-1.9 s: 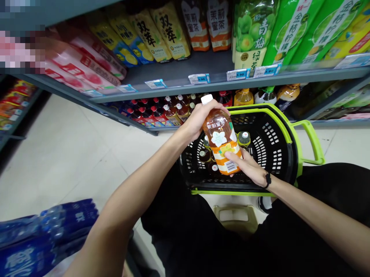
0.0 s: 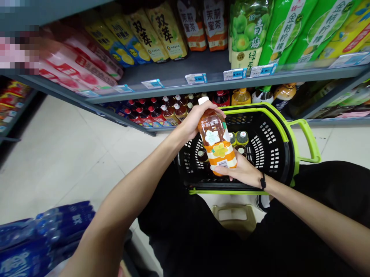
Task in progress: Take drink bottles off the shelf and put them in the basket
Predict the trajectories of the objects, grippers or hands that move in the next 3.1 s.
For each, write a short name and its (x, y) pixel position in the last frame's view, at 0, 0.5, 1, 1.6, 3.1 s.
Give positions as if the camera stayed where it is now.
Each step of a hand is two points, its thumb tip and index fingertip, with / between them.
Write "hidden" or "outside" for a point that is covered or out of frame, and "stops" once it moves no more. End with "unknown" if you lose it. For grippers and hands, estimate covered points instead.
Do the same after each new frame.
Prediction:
left hand: (217, 105)/(220, 114) (218, 105)/(221, 114) (218, 106)/(222, 115) (219, 107)/(224, 115) (225, 105)/(230, 110)
right hand: (212, 169)/(214, 162) (212, 169)/(214, 161) (212, 168)/(214, 162) (212, 169)/(214, 161) (221, 164)/(222, 143)

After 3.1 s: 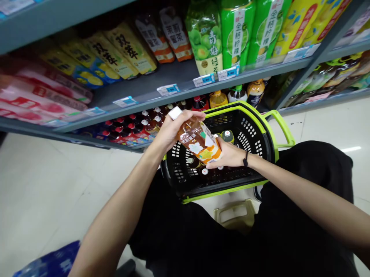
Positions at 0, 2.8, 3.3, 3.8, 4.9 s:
large green plum tea bottle: (205, 40) (208, 39) (193, 45) (151, 64) (211, 132)
left hand: (195, 111)/(203, 114) (224, 21)/(190, 0) (186, 21)/(169, 24) (107, 45)/(124, 51) (193, 122)/(188, 104)

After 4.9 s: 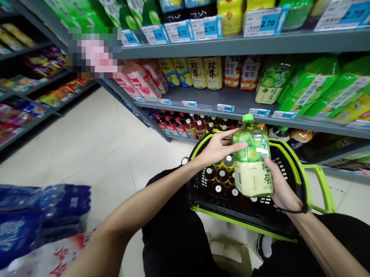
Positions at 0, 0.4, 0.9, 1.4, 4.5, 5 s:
large green plum tea bottle: (252, 160) (257, 166) (259, 169) (269, 169) (288, 178) (264, 162)
left hand: (247, 147)/(243, 130) (248, 156)/(248, 134) (255, 158)/(251, 135) (261, 157)/(255, 134) (276, 191)/(270, 149) (255, 146)/(249, 136)
right hand: (262, 156)/(245, 156) (270, 158)/(246, 154) (273, 157)/(252, 151) (283, 155)/(255, 150) unknown

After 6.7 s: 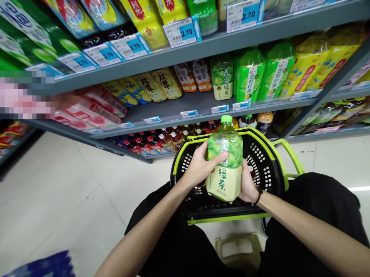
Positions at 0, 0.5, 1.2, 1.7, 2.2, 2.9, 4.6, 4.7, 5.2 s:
large green plum tea bottle: (225, 162) (218, 150) (214, 156) (214, 156) (207, 156) stops
large green plum tea bottle: (222, 78) (222, 78) (222, 78) (222, 78) (222, 78) (218, 78) (206, 82) (204, 84) (202, 84)
left hand: (229, 153)/(223, 141) (228, 152)/(212, 136) (214, 166)/(215, 147) (217, 164)/(215, 144) (224, 190)/(219, 188) (224, 208)/(222, 200) (229, 220)/(235, 208) (228, 219)/(234, 208) (231, 222)/(236, 208)
right hand: (236, 151)/(212, 156) (228, 147)/(218, 154) (236, 173)/(240, 173) (235, 176)/(240, 177) (235, 157)/(232, 152) (217, 79)/(225, 61) (198, 83)/(210, 63) (194, 83)/(205, 63) (189, 80)/(205, 58)

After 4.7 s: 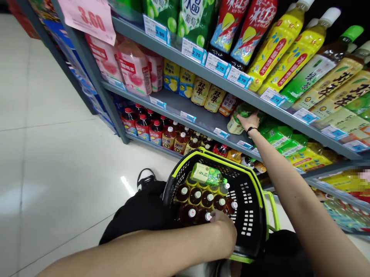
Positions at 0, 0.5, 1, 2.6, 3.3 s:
large green plum tea bottle: (239, 121) (238, 120) (233, 116) (250, 126) (259, 199)
left hand: (221, 253)/(226, 242) (222, 258)/(226, 243) (224, 269)/(230, 243) (222, 171)/(220, 170) (266, 210)/(255, 189)
right hand: (237, 117)/(252, 112) (235, 113)/(254, 110) (231, 106)/(246, 101) (271, 132)/(269, 135) (296, 171)/(269, 164)

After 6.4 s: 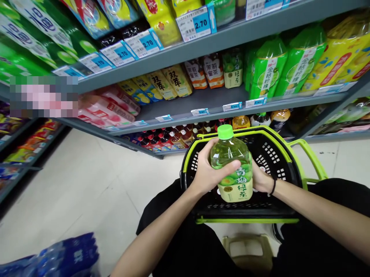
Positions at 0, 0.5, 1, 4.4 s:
large green plum tea bottle: (232, 167) (232, 170) (231, 169) (254, 179)
left hand: (241, 165)/(228, 143) (241, 163)/(228, 144) (239, 159)/(229, 144) (263, 201)/(238, 165)

